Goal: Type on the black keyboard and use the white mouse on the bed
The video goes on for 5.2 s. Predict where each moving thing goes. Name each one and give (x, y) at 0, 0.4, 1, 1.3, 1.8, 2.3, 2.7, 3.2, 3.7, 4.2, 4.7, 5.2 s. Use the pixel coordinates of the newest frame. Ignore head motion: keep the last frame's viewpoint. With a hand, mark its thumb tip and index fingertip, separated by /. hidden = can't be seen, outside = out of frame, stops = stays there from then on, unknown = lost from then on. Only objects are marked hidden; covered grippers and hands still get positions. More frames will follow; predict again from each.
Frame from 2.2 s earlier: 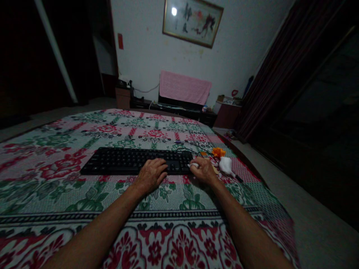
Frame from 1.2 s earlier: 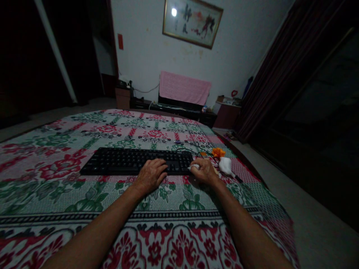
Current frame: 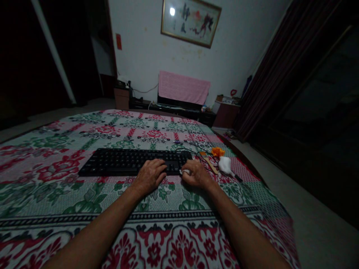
small white wipe: (185, 172) (194, 168) (192, 167) (191, 164) (193, 158) (186, 154) (188, 154) (189, 157) (190, 157) (193, 160) stops
right hand: (187, 173)/(183, 173) (193, 168)/(190, 169) (192, 168)/(189, 168) (192, 164)/(189, 164) (193, 158)/(191, 158) (188, 154)/(185, 153) (191, 155)/(188, 153) (192, 158)/(189, 157) (193, 159)/(189, 157) (192, 160)/(189, 161) stops

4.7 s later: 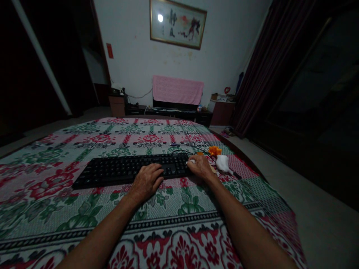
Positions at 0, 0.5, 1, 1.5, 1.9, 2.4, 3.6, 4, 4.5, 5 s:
small white wipe: (191, 161) (191, 162) (192, 163) (193, 163) (192, 164) (193, 163) (192, 164) (193, 160) (189, 163) (184, 164)
left hand: (162, 178)/(164, 171) (162, 178)/(164, 172) (162, 178)/(164, 172) (162, 178)/(164, 172) (162, 178)/(164, 171) (162, 178)/(163, 171) (161, 178)/(163, 172) (161, 179)/(163, 171) (154, 175)/(160, 169) (156, 175)/(161, 170)

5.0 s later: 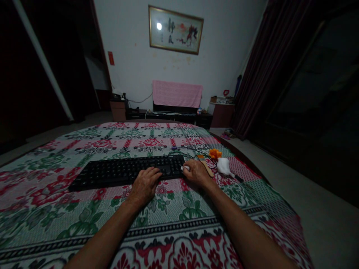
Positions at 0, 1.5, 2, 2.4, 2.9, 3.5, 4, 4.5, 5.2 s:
small white wipe: (185, 168) (190, 174) (188, 174) (180, 174) (183, 174) (186, 171) (183, 173) (186, 171) (188, 172)
right hand: (186, 169)/(183, 168) (190, 174)/(187, 174) (189, 175)/(186, 176) (183, 176)/(181, 176) (185, 175)/(183, 174) (189, 173)/(186, 173) (186, 174)/(183, 174) (189, 173)/(186, 173) (189, 173)/(185, 173)

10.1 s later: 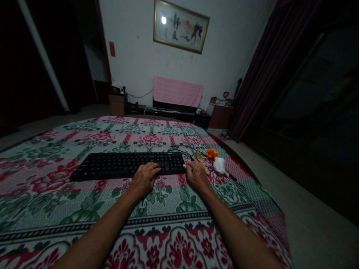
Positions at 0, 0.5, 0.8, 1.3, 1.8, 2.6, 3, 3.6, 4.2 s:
small white wipe: (186, 166) (186, 168) (189, 168) (188, 170) (183, 170) (172, 172) (178, 170) (186, 166) (187, 164)
right hand: (189, 166)/(186, 166) (189, 168)/(186, 168) (191, 168)/(188, 168) (190, 169)/(187, 169) (186, 170)/(184, 170) (176, 173)/(174, 173) (180, 172)/(178, 171) (188, 167)/(185, 167) (188, 164)/(184, 163)

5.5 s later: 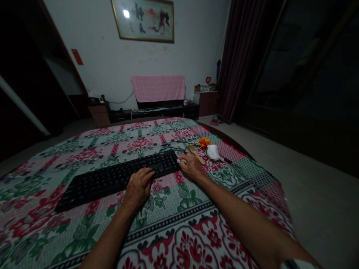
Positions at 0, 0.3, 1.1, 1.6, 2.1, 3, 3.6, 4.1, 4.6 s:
small white wipe: (181, 161) (182, 160) (181, 159) (174, 151) (172, 149) (174, 151) stops
right hand: (183, 162)/(179, 161) (184, 160)/(180, 160) (183, 159)/(179, 158) (177, 151)/(174, 152) (176, 150)/(172, 151) (176, 151)/(173, 152) (179, 152)/(175, 153) stops

